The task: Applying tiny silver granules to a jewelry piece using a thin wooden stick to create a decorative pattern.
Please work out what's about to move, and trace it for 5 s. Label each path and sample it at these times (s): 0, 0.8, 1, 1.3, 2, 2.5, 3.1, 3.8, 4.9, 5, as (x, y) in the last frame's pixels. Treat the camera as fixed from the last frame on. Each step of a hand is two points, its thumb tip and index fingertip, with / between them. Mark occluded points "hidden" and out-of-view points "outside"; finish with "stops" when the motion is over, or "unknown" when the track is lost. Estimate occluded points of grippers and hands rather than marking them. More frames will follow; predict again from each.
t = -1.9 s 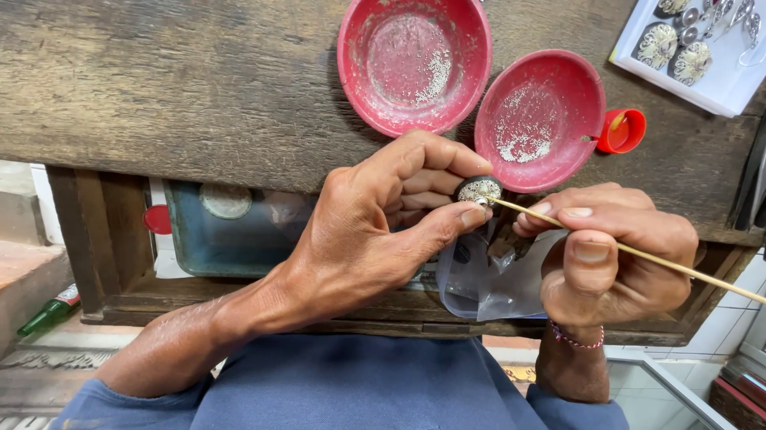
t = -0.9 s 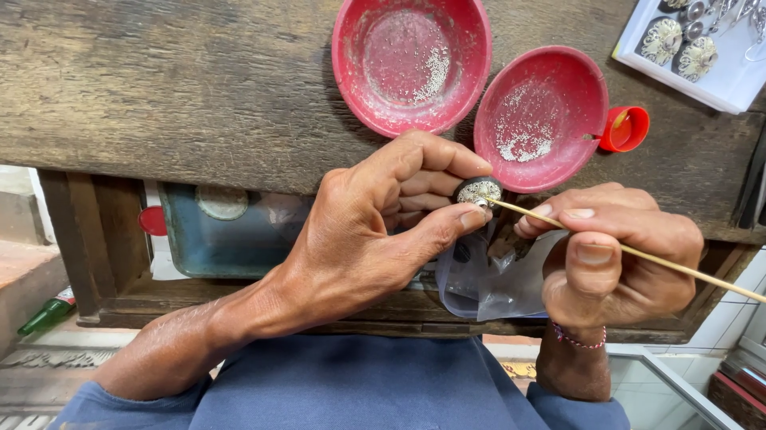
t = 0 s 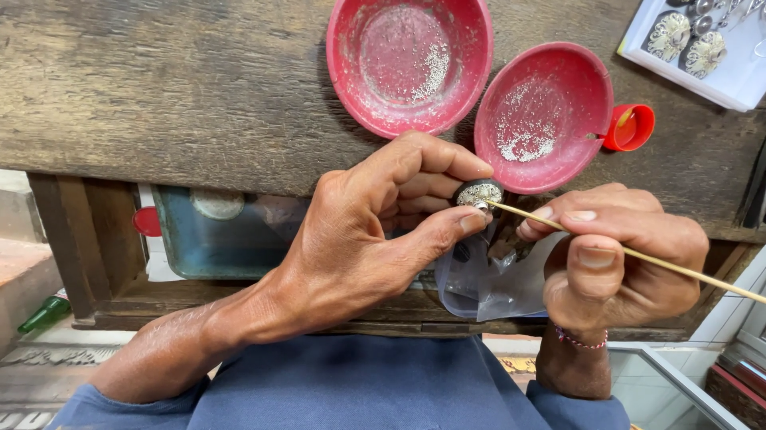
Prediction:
thin wooden stick: (630, 252) (627, 251) (628, 251) (631, 252) (646, 256) (647, 253) (672, 244) outside outside outside
right hand: (595, 229)/(571, 216) (595, 232)/(575, 218) (595, 230)/(573, 218) (600, 232)/(578, 218) (619, 235)/(594, 217) (626, 236)/(604, 214) (650, 224)/(636, 208) outside/(744, 170) outside/(747, 166) outside/(758, 183)

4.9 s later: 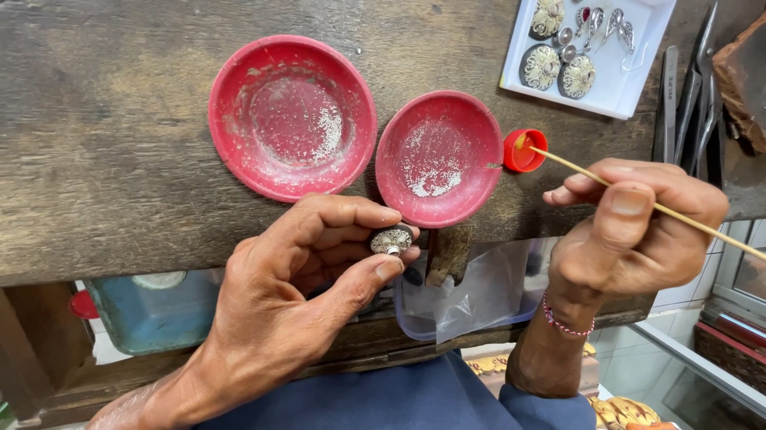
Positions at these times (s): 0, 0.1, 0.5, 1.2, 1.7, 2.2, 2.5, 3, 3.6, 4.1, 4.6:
thin wooden stick: (657, 207) (659, 217) (542, 292) (536, 298) (536, 293) (535, 291) (533, 291) (532, 282) (559, 232) (552, 226) (552, 226)
right hand: (636, 181)/(625, 178) (643, 197)/(634, 193) (517, 277)/(521, 258) (490, 277)/(489, 259) (490, 269)/(480, 253) (492, 269)/(481, 254) (488, 267)/(477, 253) (492, 260)/(484, 249) (524, 202)/(517, 198) (514, 202)/(514, 198) (514, 198)/(509, 196)

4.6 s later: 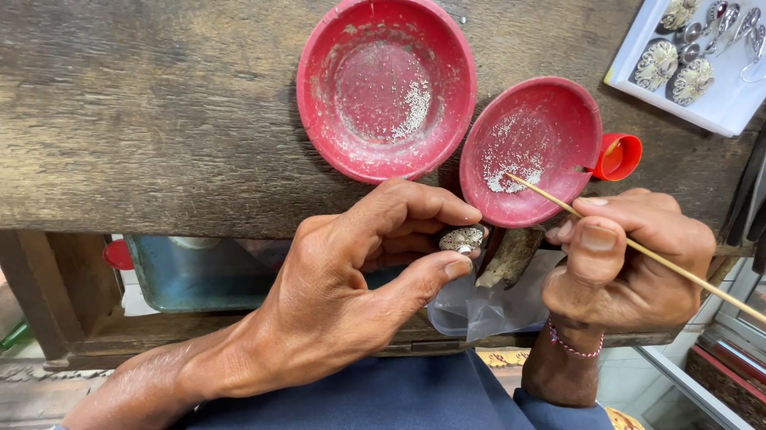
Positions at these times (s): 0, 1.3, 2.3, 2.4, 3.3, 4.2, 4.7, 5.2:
oval silver filigree jewelry piece: (462, 240) (466, 254) stops
thin wooden stick: (638, 247) (636, 291) (623, 279) (622, 277) (622, 277) (617, 281) stops
left hand: (464, 266)/(471, 216) (470, 281)/(476, 236) stops
right hand: (602, 211)/(586, 206) (632, 280)/(603, 261) (606, 265)/(588, 247) (606, 265)/(586, 246) (606, 258)/(583, 250) (603, 265)/(586, 252) stops

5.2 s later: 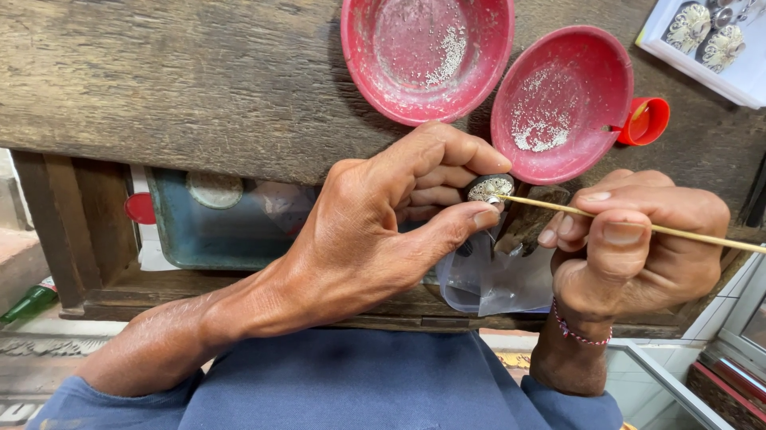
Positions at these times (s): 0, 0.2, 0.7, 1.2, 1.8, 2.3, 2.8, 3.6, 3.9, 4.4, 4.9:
thin wooden stick: (639, 225) (643, 227) (656, 234) (657, 250) (644, 253) (644, 252) (646, 252) (649, 257) (648, 259) (642, 256) (639, 256)
right hand: (629, 205)/(608, 204) (634, 209)/(606, 205) (643, 223)/(631, 207) (633, 232)/(614, 214) (614, 230)/(590, 218) (617, 231)/(593, 216) (620, 231)/(596, 213) (625, 242)/(599, 219) (623, 243)/(601, 222) (613, 236)/(577, 218) (616, 243)/(583, 223)

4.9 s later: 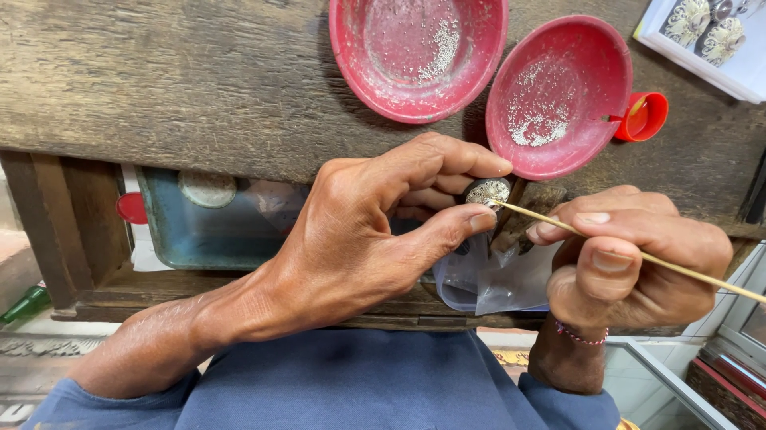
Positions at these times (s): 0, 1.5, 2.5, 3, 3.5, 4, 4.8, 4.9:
thin wooden stick: (637, 253) (639, 251) (640, 251) (656, 246) (656, 232) (647, 226) stops
right hand: (614, 240)/(580, 219) (617, 233)/(580, 214) (613, 228)/(578, 212) (637, 228)/(599, 211) (640, 217)/(613, 202) (628, 209)/(600, 202) (624, 213)/(605, 205) (620, 213)/(602, 205)

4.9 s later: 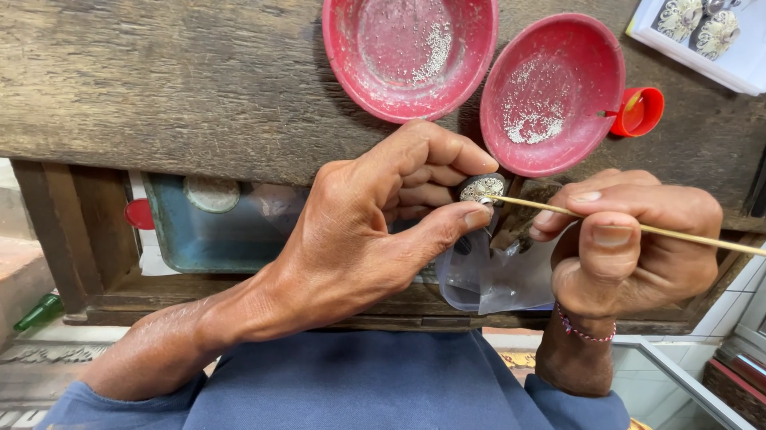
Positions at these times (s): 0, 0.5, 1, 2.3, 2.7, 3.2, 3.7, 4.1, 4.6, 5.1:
thin wooden stick: (636, 226) (633, 227) (636, 229) outside outside outside (697, 251) (654, 257) (647, 252) (640, 256)
right hand: (611, 209)/(595, 202) (611, 211)/(590, 202) (617, 213)/(595, 202) (762, 147)/(734, 150) (746, 137)/(728, 141) (765, 144)/(736, 142) (688, 230)/(664, 212) (614, 226)/(589, 212) (606, 224)/(583, 212) (597, 220)/(572, 213)

